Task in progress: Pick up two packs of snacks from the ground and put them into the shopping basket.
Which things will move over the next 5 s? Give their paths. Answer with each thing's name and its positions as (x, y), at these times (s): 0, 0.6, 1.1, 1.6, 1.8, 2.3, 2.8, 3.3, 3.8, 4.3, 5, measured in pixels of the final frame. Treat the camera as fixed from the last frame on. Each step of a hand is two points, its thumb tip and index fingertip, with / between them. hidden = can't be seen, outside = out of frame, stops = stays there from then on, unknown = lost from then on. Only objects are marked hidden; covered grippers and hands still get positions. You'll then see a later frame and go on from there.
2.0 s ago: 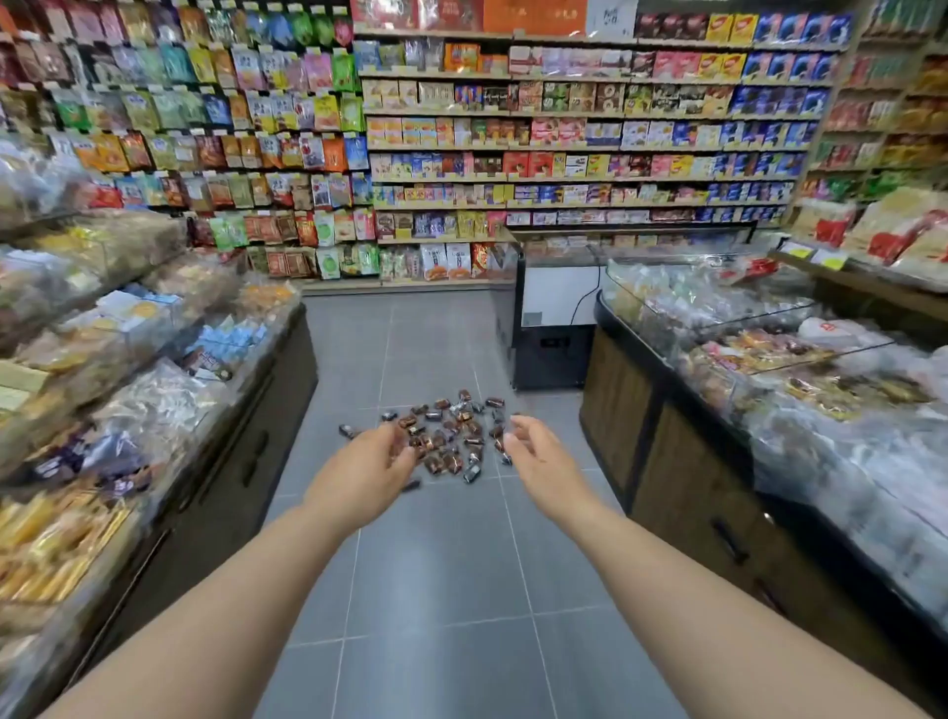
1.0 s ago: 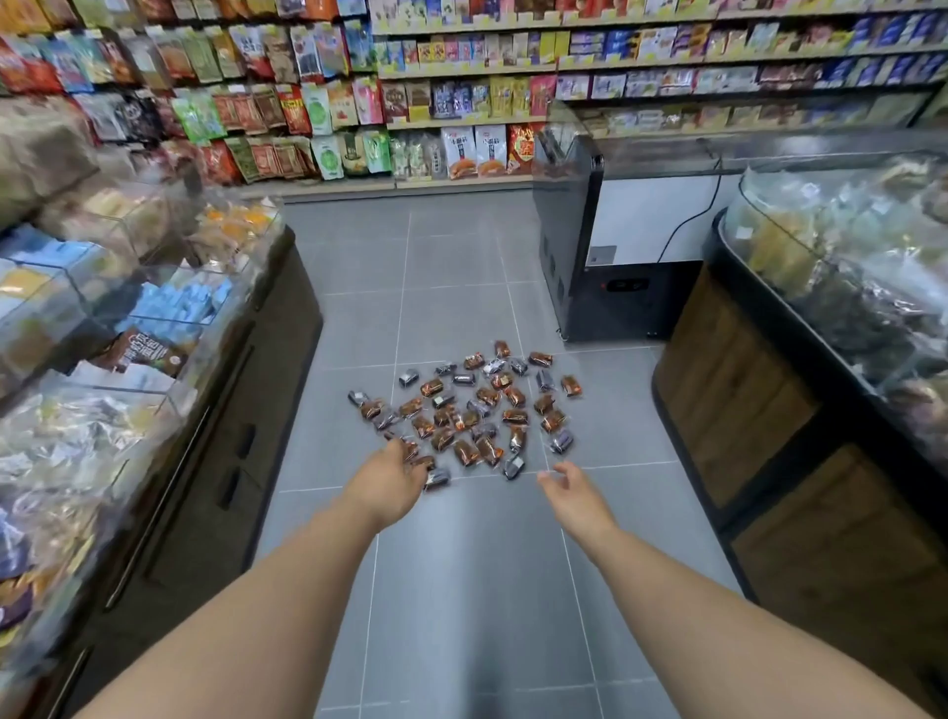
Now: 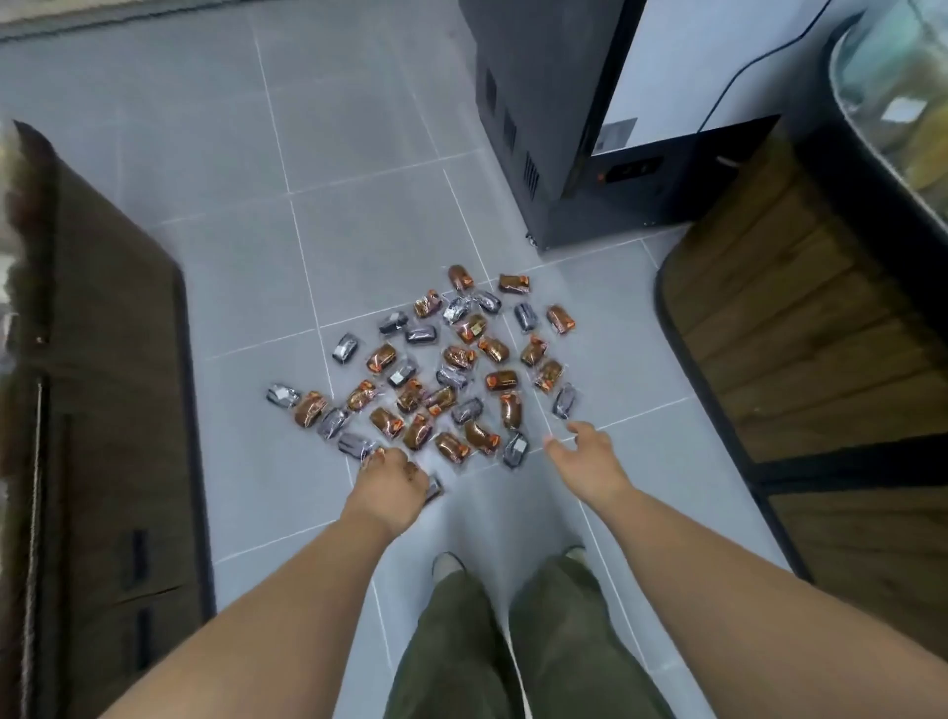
brown snack pack with orange print: (452, 448) (452, 448) (452, 448) (445, 442) (446, 440) (474, 401) (506, 322) (637, 356) (913, 643) outside outside
dark snack pack with white label: (515, 449) (515, 449) (515, 449) (517, 442) (520, 440) (528, 398) (589, 328) (733, 383) outside outside hidden
left hand: (414, 468)/(400, 470) (457, 435)/(446, 435) (469, 439)/(465, 437) (461, 444)/(453, 442) (459, 445)/(453, 440) (487, 416)/(458, 393) (523, 350)/(494, 309) (660, 393)/(617, 325) (887, 681)/(883, 621) outside outside
right hand: (546, 435)/(567, 422) (537, 412)/(552, 406) (508, 439)/(524, 428) (499, 447)/(508, 441) (509, 448)/(513, 443) (521, 409)/(525, 390) (575, 352)/(591, 303) (702, 384)/(750, 346) outside outside unknown

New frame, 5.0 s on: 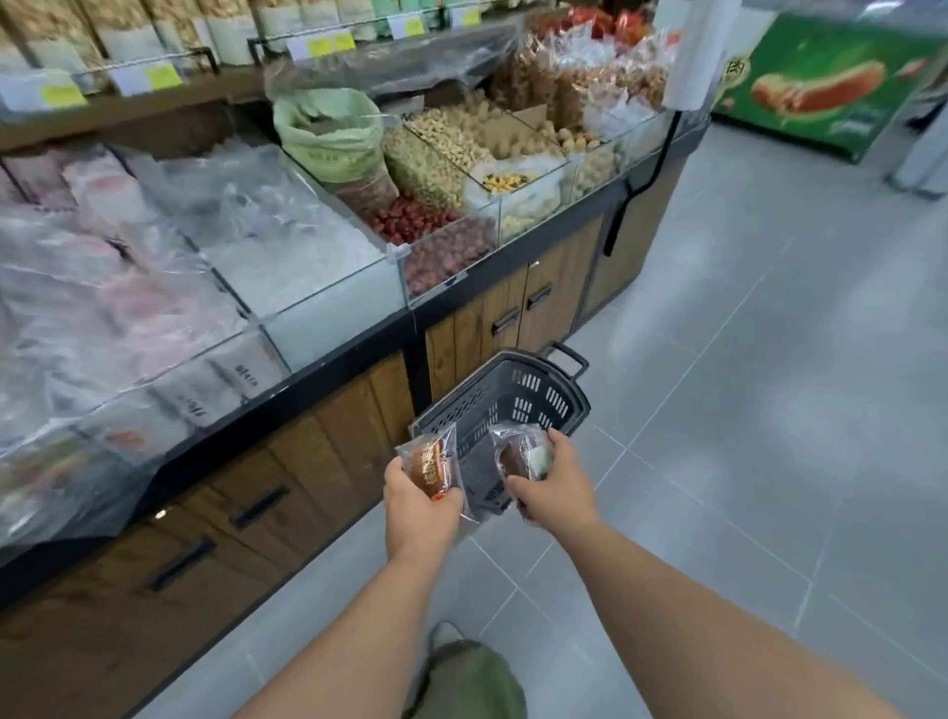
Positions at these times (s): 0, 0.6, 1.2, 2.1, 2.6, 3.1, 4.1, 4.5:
brown snack pack with orange print: (431, 467) (430, 370) (467, 372) (467, 435) (469, 463) (470, 487) (493, 415) (512, 357)
dark snack pack with white label: (523, 457) (496, 366) (513, 343) (503, 415) (497, 450) (486, 476) (507, 407) (524, 351)
left hand: (462, 492)/(406, 456) (451, 386)/(411, 362) (498, 373)/(458, 369) (486, 429)/(458, 433) (487, 463)/(460, 468) (479, 489)/(459, 495) (462, 406)/(457, 411) (452, 315)/(449, 319)
right hand: (509, 482)/(545, 431) (486, 373)/(514, 342) (512, 346)/(518, 331) (501, 414)/(511, 405) (494, 452)/(504, 442) (485, 478)/(494, 463) (474, 403)/(471, 398) (463, 318)/(448, 313)

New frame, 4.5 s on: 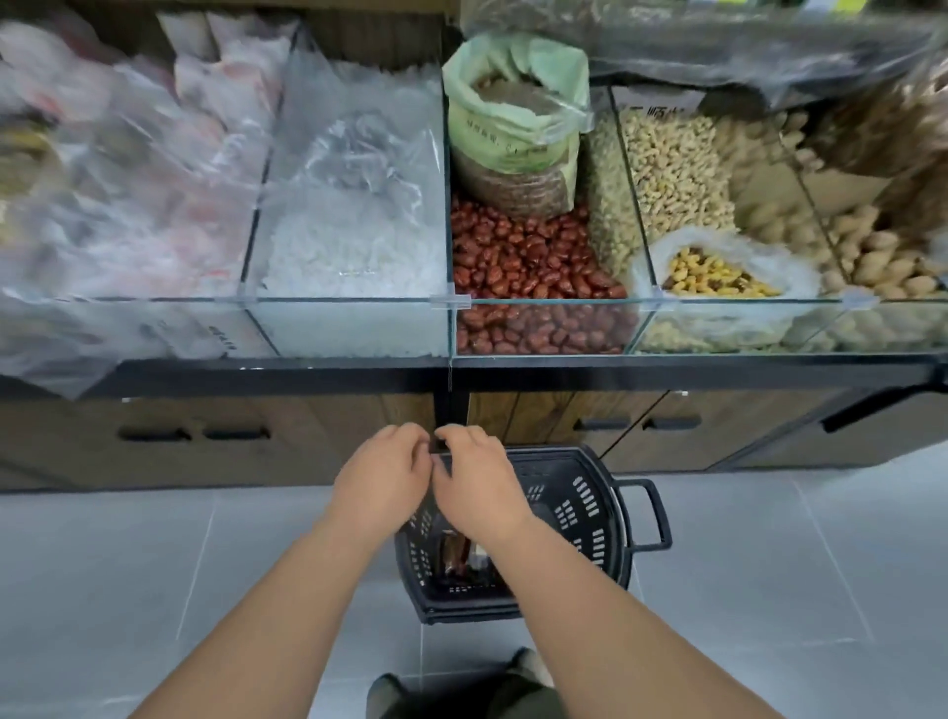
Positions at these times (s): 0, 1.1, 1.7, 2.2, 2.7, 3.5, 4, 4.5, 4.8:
left hand: (423, 438)/(429, 433) outside outside outside unknown
right hand: (434, 451)/(436, 424) outside outside outside outside outside outside outside outside

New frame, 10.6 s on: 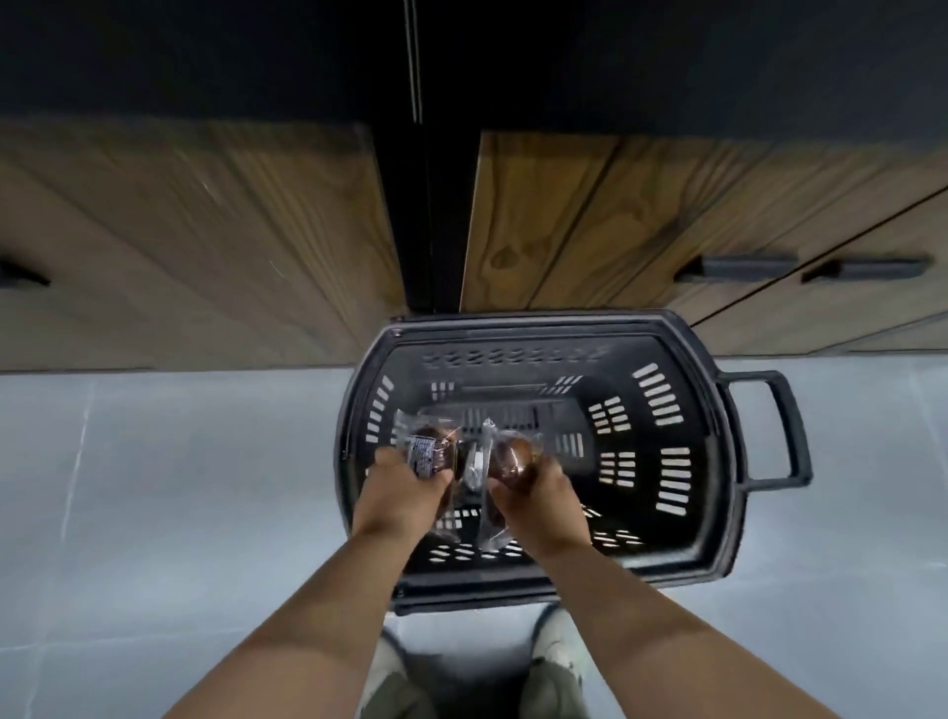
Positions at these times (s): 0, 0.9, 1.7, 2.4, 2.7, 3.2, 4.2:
dark snack pack with white print: (430, 451) (433, 451) (450, 521) (450, 521) hidden hidden hidden
brown snack pack in clear wrapper: (512, 460) (476, 460) hidden hidden hidden hidden hidden
right hand: (487, 482)/(527, 470) (479, 481)/(483, 457) unknown

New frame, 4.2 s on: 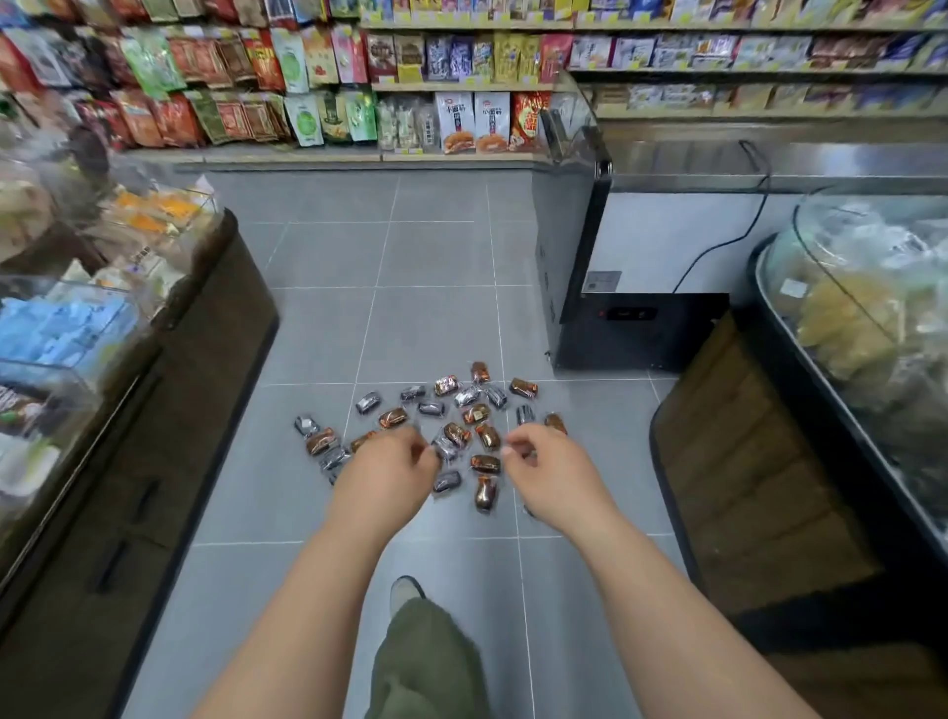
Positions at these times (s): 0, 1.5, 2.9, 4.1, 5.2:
dark snack pack with white print: (446, 482) (446, 482) (444, 397) (622, 277) hidden
brown snack pack with orange print: (486, 494) (486, 494) (487, 390) (691, 349) hidden
left hand: (426, 440)/(425, 450) (446, 454)/(441, 444) (450, 402)/(439, 393) (622, 291)/(622, 263) unknown
right hand: (504, 445)/(500, 434) (482, 454)/(495, 446) (474, 396)/(496, 383) (662, 339)/(736, 342) unknown

